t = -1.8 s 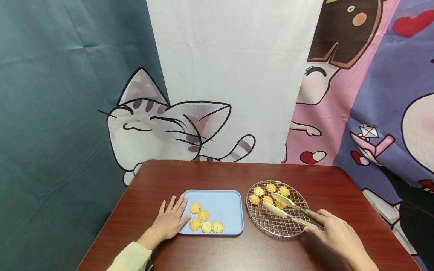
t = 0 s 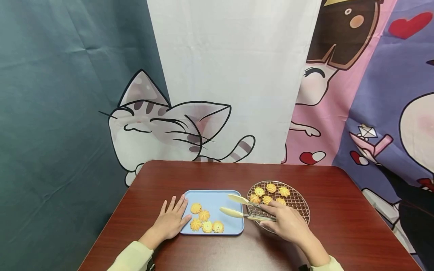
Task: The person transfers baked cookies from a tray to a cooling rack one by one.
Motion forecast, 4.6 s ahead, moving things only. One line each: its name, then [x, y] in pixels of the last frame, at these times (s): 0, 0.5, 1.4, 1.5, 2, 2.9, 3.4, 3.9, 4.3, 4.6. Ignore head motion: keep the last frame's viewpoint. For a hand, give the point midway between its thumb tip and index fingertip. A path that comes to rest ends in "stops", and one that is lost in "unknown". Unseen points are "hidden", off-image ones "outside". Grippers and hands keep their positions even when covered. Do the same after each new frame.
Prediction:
metal tongs with yellow tips: [249, 210] [238, 209] [224, 205] [223, 205] [217, 205] [213, 200] [212, 199] [219, 198] [226, 199] [232, 201]
golden swirl cookie: [196, 209] [196, 209] [196, 209] [196, 209] [196, 209] [196, 203] [195, 202] [200, 199] [207, 198] [213, 200]
right hand: [259, 216] [248, 214] [233, 209] [232, 209] [226, 208] [221, 202] [221, 201] [227, 201] [236, 202] [242, 206]

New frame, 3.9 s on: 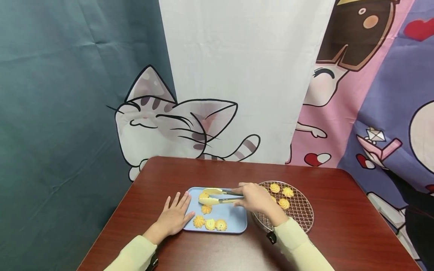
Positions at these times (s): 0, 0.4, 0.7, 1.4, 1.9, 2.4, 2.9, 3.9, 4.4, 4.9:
metal tongs with yellow tips: [222, 196] [229, 199] [235, 201] [249, 205] [261, 209] [276, 212] [289, 215] [310, 222] [317, 221] [322, 219]
golden swirl cookie: [204, 197] [210, 197] [216, 199] [228, 201] [239, 201] [253, 203] [265, 205] [285, 208] [292, 207] [298, 205]
right hand: [231, 200] [239, 202] [246, 205] [261, 210] [274, 216] [290, 221] [303, 226] [324, 236] [332, 234] [336, 233]

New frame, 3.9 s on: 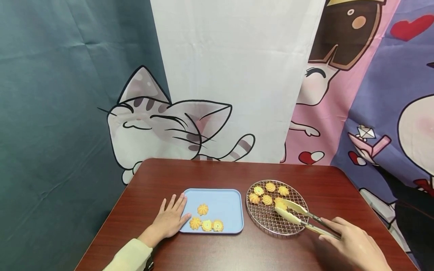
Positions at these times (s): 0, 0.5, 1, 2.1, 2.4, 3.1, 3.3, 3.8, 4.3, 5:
metal tongs with yellow tips: [306, 219] [313, 217] [317, 216] [315, 212] [307, 211] [279, 210] [271, 209] [259, 209] [248, 209] [235, 208]
golden swirl cookie: [281, 206] [288, 205] [293, 203] stops
right hand: [320, 232] [327, 230] [331, 229] [328, 224] [319, 222] [292, 217] [283, 217] [270, 216] [260, 215] [245, 214]

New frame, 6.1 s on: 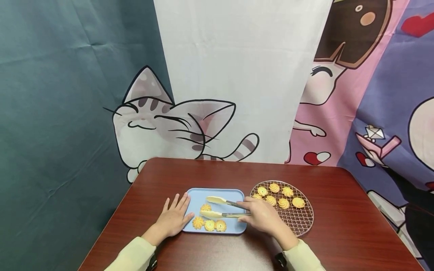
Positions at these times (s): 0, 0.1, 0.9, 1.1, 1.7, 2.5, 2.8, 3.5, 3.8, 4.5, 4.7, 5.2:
metal tongs with yellow tips: [226, 209] [225, 209] [224, 209] [224, 209] [229, 210] [244, 214] [247, 215] [261, 217] [265, 218] [276, 220] [279, 221] [283, 220]
golden star-shaped cookie: [206, 209] [206, 209] [206, 208] [207, 208] [210, 208] [223, 209] [226, 209] [239, 210] [243, 210] [254, 210] [256, 210] [261, 209]
right hand: [236, 213] [236, 213] [234, 213] [234, 214] [239, 214] [254, 219] [259, 221] [274, 226] [278, 227] [290, 230] [292, 230] [296, 229]

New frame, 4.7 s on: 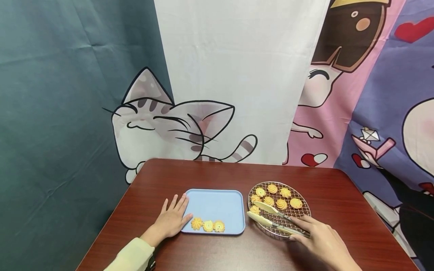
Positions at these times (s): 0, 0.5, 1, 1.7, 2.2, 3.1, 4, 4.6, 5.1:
metal tongs with yellow tips: [277, 221] [281, 220] [285, 219] [292, 223] [290, 222] [279, 215] [268, 216] [257, 222] [249, 224]
golden star-shaped cookie: [255, 210] [260, 210] [263, 209] [270, 214] [268, 215] [258, 209] stops
right hand: [290, 230] [294, 229] [298, 228] [305, 232] [303, 231] [291, 223] [282, 223] [269, 227] [261, 229]

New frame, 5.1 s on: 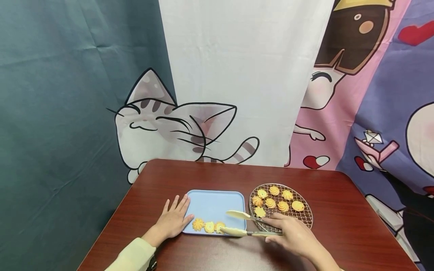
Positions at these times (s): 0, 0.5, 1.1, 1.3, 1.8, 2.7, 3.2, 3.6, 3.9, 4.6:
metal tongs with yellow tips: [250, 226] [245, 226] [241, 223] [241, 223] [242, 223] [255, 219] [263, 219] [268, 219] [274, 219] [286, 221]
pale speckled swirl cookie: [220, 227] [220, 227] [221, 225] [221, 223] [221, 221] [231, 215] [240, 214] [244, 213] [249, 211] [260, 211]
right hand: [263, 231] [257, 231] [253, 229] [252, 228] [253, 227] [266, 224] [276, 225] [281, 225] [287, 226] [300, 231]

